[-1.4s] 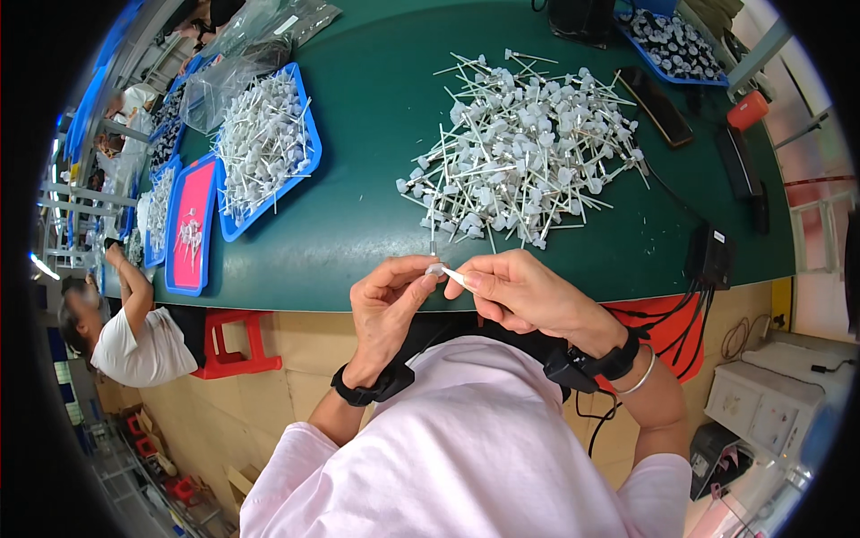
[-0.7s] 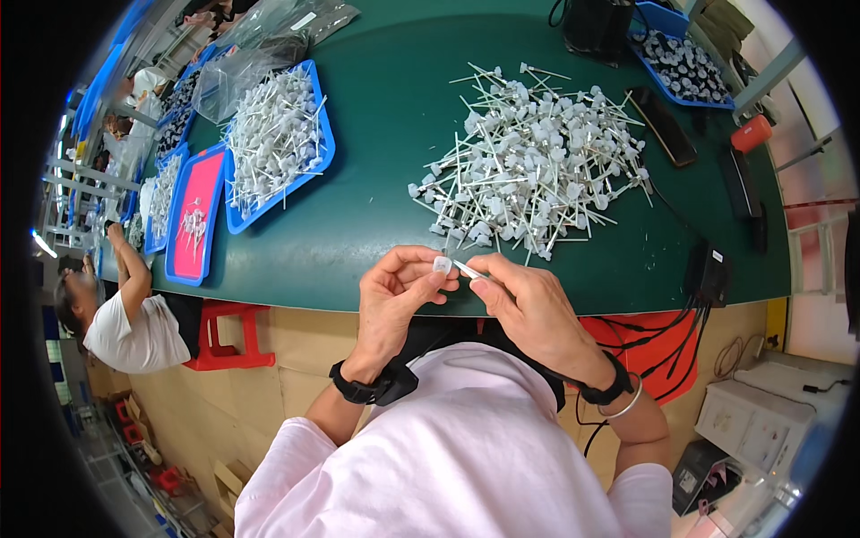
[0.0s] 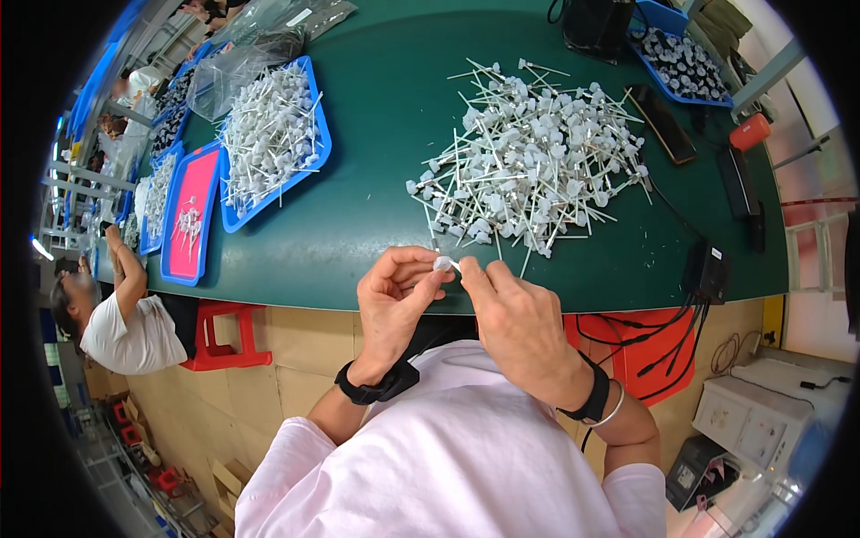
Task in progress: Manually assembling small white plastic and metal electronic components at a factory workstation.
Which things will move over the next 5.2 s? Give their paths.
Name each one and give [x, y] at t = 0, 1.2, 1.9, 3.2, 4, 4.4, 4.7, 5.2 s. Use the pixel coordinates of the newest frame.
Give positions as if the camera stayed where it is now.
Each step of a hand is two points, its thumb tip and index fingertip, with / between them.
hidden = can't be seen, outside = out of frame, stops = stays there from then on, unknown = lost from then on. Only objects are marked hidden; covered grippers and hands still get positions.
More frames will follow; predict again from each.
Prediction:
white-tipped tweezers: [458, 268] [476, 273] [472, 273] [479, 270] [494, 271] [483, 271] [478, 275] [477, 280]
white square-headed component with stem: [442, 265] [424, 252] [413, 249] hidden hidden hidden hidden hidden
left hand: [437, 274]/[433, 251] [420, 263]/[425, 242] [408, 251]/[415, 238] [254, 136]/[250, 126] [241, 122]/[234, 109] [264, 112]/[243, 96] [433, 96]/[441, 85] [511, 74]/[535, 72]
right hand: [477, 296]/[474, 265] [480, 289]/[483, 265] [476, 287]/[479, 267] [485, 282]/[481, 266] [497, 281]/[491, 265] [487, 281]/[485, 265] [483, 286]/[482, 268] [482, 290]/[479, 270]

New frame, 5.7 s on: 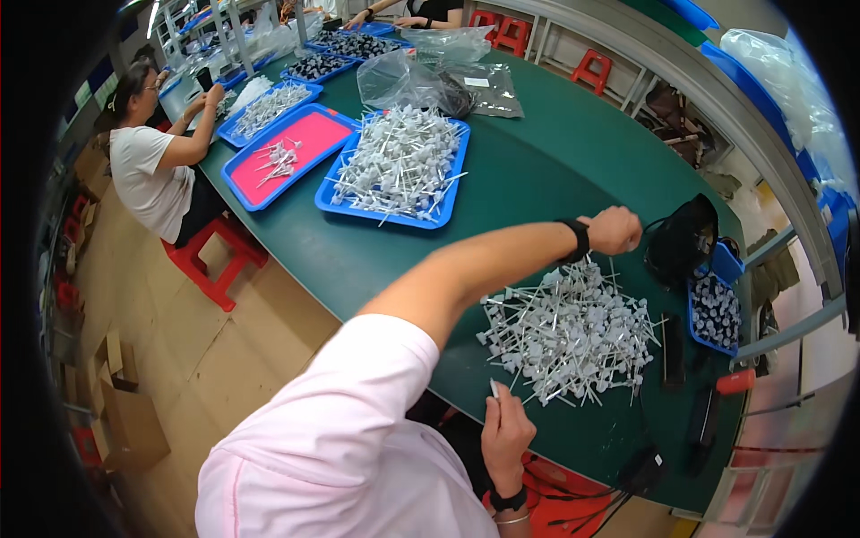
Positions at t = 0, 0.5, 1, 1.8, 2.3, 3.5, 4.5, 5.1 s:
white-tipped tweezers: [494, 390] [511, 379] [498, 382] [486, 380] [492, 371] [483, 365] [482, 368] [477, 370]
white square-headed component with stem: [567, 292] [440, 364] [461, 354] [476, 368] [472, 354] [476, 358] [473, 362] [470, 364]
left hand: [623, 245]/[631, 244] [435, 375]/[450, 355] [453, 359]/[464, 350] [469, 373]/[480, 359] [466, 360]/[475, 350] [469, 367]/[478, 353] stops
right hand: [490, 400]/[496, 385] [509, 391]/[508, 380] [499, 389]/[499, 377] [482, 389]/[489, 373] [489, 384]/[499, 368] [482, 377]/[492, 364] [487, 374]/[488, 380] [482, 377]/[470, 391]

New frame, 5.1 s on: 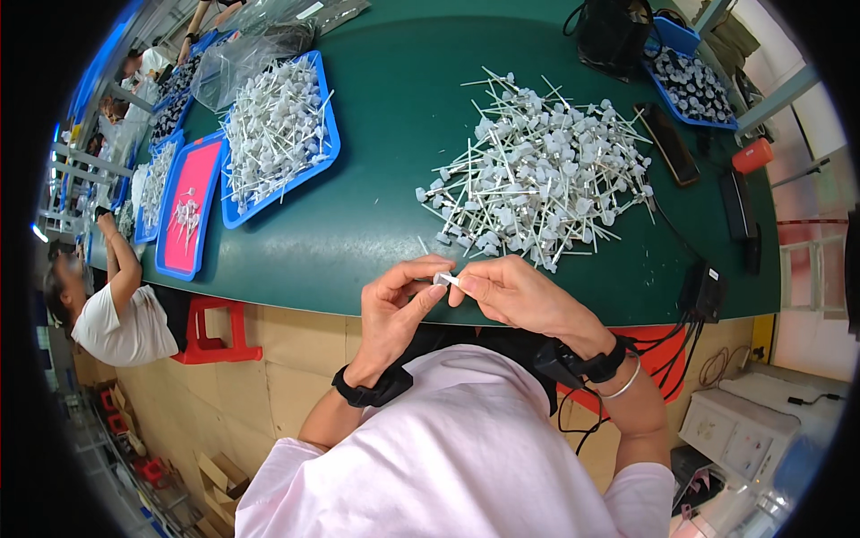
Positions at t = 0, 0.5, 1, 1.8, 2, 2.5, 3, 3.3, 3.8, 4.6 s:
right hand: [462, 285]/[461, 305] [461, 290]/[470, 279] [453, 287]/[466, 274] [464, 287]/[468, 271] [461, 282]/[465, 276] [466, 280]/[463, 295] [467, 278]/[471, 283] [470, 281]/[473, 300] [474, 272]/[474, 286] [464, 281]/[462, 310]

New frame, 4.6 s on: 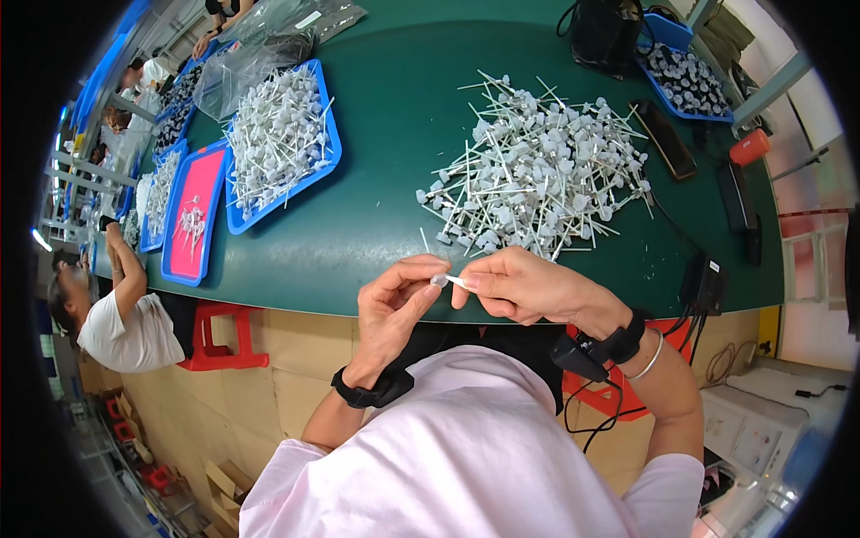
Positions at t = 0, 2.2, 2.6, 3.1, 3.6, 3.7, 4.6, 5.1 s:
white-tipped tweezers: [457, 281] [450, 276] [475, 282] [488, 299] [486, 302] [488, 300] [460, 287] [456, 287]
left hand: [438, 291]/[440, 269] [439, 289]/[438, 264] [424, 278]/[426, 265] [272, 170]/[260, 149] [455, 243]/[468, 231] [462, 243]/[471, 233] [442, 289]/[441, 270] [446, 297]/[447, 274]
right hand: [466, 279]/[464, 308] [478, 302]/[475, 283] [488, 298]/[486, 284] [494, 310]/[492, 294] [492, 314]/[493, 295] [493, 313]/[494, 294] [469, 302]/[466, 276] [464, 302]/[464, 282]

